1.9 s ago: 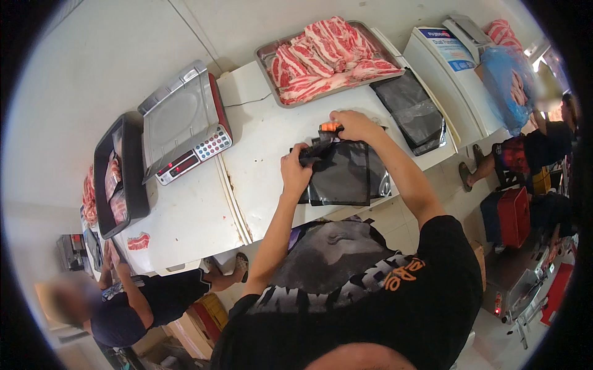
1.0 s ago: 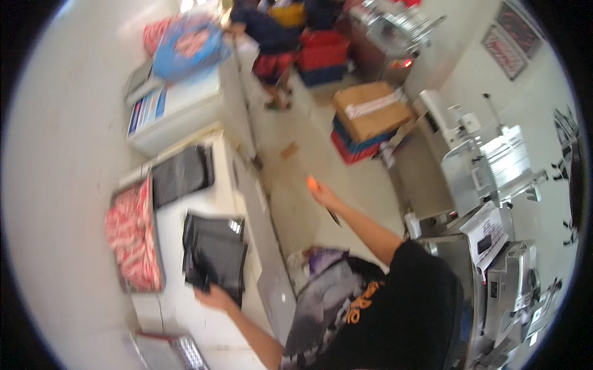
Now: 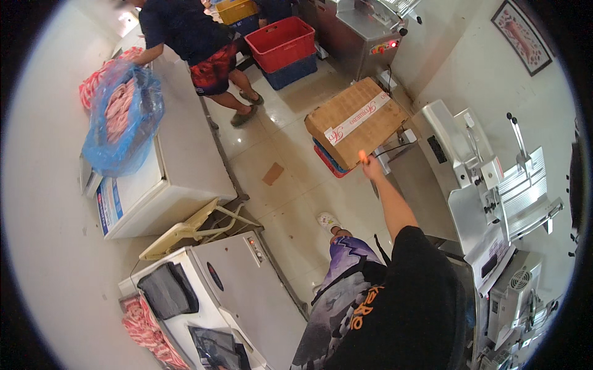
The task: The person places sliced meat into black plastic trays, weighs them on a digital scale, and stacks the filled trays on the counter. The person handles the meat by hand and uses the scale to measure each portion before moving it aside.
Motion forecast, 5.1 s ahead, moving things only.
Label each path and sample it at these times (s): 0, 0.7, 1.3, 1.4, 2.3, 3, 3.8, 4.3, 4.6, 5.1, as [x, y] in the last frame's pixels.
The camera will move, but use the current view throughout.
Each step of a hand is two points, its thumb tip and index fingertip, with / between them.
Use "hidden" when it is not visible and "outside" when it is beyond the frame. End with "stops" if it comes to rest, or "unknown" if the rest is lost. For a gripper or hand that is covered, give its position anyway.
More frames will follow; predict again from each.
orange-handled knife: [369, 172] [358, 122] [358, 122] [358, 122] [358, 122] hidden hidden hidden hidden hidden
bunch of black plastic vacuum bags: [218, 350] [218, 352] [224, 335] [220, 345] [189, 357] [168, 296] [167, 323] stops
black vacuum bag with clear front and label: hidden hidden hidden hidden hidden [175, 310] outside outside stops
left hand: [216, 359]/[218, 365] [218, 353]/[219, 360] [226, 355]/[219, 359] [218, 362]/[214, 364] [204, 369]/[200, 367] [209, 343]/[205, 344] outside outside outside outside
right hand: [362, 160]/[366, 158] [351, 177]/[352, 179] [326, 217]/[327, 214] [296, 234]/[292, 232] [185, 332]/[167, 318] [176, 293]/[165, 287] [234, 361]/[234, 365] [215, 358]/[211, 361] [177, 344]/[171, 345] [178, 343]/[173, 343]

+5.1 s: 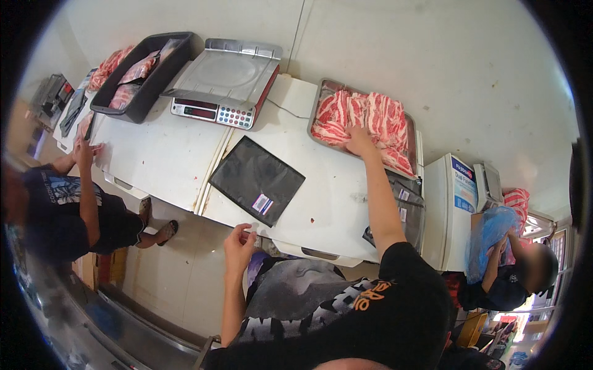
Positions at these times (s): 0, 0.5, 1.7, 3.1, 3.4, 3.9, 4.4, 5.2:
black vacuum bag with clear front and label: [257, 180] [257, 180] [257, 180] [259, 178] [258, 177] [258, 176] [269, 179] [267, 185]
bundle of marbled meat slices: [358, 125] [373, 114] [324, 181] [323, 205] [309, 212] [307, 209] [298, 209] [262, 192]
left hand: [254, 235]/[250, 229] [271, 225]/[269, 218] [314, 165]/[309, 156] [280, 201]/[275, 198] [278, 198]/[277, 198] [274, 196]/[273, 194] [284, 207]/[284, 204] [287, 220]/[288, 216]
right hand: [344, 143]/[347, 135] [372, 115]/[375, 111] [338, 194]/[324, 182] [337, 223]/[320, 199] [325, 230]/[308, 204] [321, 226]/[306, 204] [311, 220]/[299, 207] [281, 202]/[272, 195]

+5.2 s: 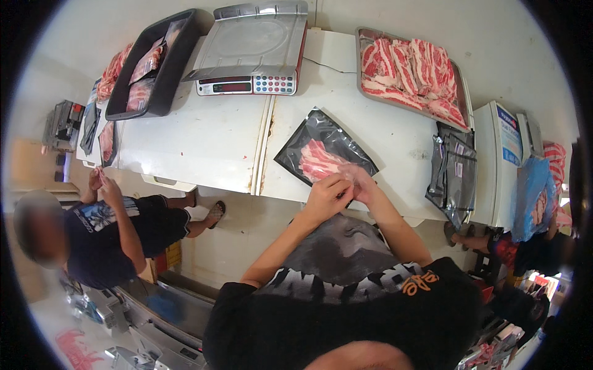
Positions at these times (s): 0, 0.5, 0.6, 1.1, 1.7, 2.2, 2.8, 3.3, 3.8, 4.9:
bundle of marbled meat slices: [448, 112] [448, 112] [448, 112] [448, 112] [448, 112] [441, 110] [446, 112] [448, 132] [394, 202] [315, 146]
left hand: [350, 188]/[351, 184] [302, 150]/[304, 145] [299, 147]/[301, 140] [303, 149]/[301, 141] [297, 148]/[297, 139] [268, 192]/[265, 186] [283, 206]/[281, 204] [334, 191]/[333, 186] [350, 188]/[346, 188] [298, 167]/[295, 164]
right hand: [341, 168]/[329, 161] [327, 164]/[310, 143] [328, 169]/[316, 146] [333, 175]/[338, 170] [325, 186]/[325, 177] [439, 110]/[442, 105] [449, 114]/[452, 105] [455, 127]/[439, 115] [404, 197]/[383, 186] [326, 177]/[315, 156]

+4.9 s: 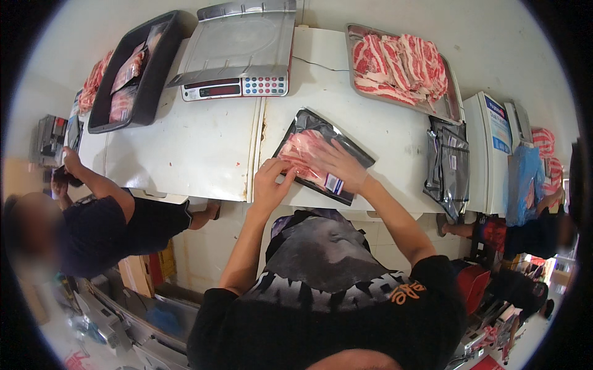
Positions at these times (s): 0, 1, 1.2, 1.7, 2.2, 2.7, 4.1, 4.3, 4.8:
bundle of marbled meat slices: hidden hidden hidden hidden hidden [420, 73] [363, 182] [322, 142] [322, 138]
left hand: [294, 170]/[291, 168] [295, 167]/[292, 166] [283, 154]/[282, 148] [277, 152]/[274, 141] [244, 230]/[241, 226] [261, 234]/[259, 231] [353, 178]/[348, 178] [355, 178]/[351, 179] [304, 149]/[302, 143]
right hand: [322, 178]/[310, 159] [313, 159]/[301, 146] [349, 183]/[341, 171] [355, 191]/[344, 181] [445, 84]/[445, 81] [423, 72]/[430, 75] [375, 189]/[358, 174] [338, 160]/[324, 151] [343, 153]/[336, 144]

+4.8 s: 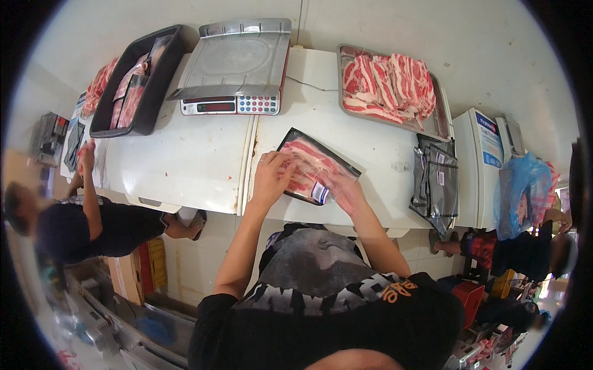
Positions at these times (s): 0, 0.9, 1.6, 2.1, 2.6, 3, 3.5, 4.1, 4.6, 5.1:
black vacuum bag with clear front and label: [312, 166] [310, 167] [314, 117] [247, 62] [256, 66] stops
bundle of marbled meat slices: [298, 180] [298, 180] [296, 133] [226, 67] [236, 69] stops
bundle of marbled meat slices: [305, 169] [305, 169] [305, 117] [237, 59] [248, 61] stops
bundle of marbled meat slices: [311, 155] [310, 153] [316, 101] [249, 51] [262, 53] stops
bundle of marbled meat slices: hidden hidden hidden hidden [416, 79] [416, 79] [429, 82] [309, 23] [209, 63] [205, 69]
left hand: [292, 166]/[291, 160] [261, 188]/[255, 183] [251, 186]/[246, 182] [241, 183]/[238, 181] [253, 187]/[249, 185] stops
right hand: [330, 170]/[324, 162] [308, 175]/[299, 155] [307, 117]/[297, 99] [248, 73]/[239, 60] [398, 88]/[403, 81] [399, 87]/[405, 83] [430, 81]/[430, 73] [313, 14]/[303, 14] [213, 55]/[209, 54] [358, 54]/[349, 48]

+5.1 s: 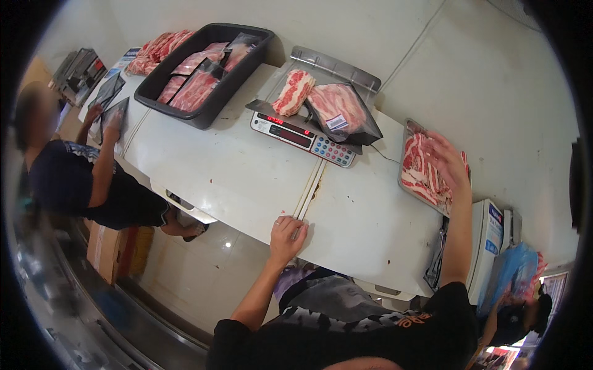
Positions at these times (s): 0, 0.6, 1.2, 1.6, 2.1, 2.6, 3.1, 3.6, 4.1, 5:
small scrap of meat: hidden hidden [421, 172] [420, 165] [353, 136] [342, 108] hidden hidden hidden hidden
left hand: [305, 226]/[302, 226] [299, 226]/[297, 226] [298, 225]/[295, 225] [298, 227]/[296, 226] [301, 225]/[299, 225] [302, 225]/[299, 225] [303, 224]/[300, 225] [302, 226]/[299, 227] [290, 223]/[288, 223] [280, 221]/[277, 218]
right hand: [437, 144]/[428, 133] [434, 197]/[436, 191] [413, 179]/[419, 173] [424, 172]/[421, 171] [361, 143]/[357, 134] [341, 125]/[335, 100] [398, 168]/[396, 156] [395, 166]/[391, 159] [381, 167]/[379, 160] [442, 210]/[447, 209]

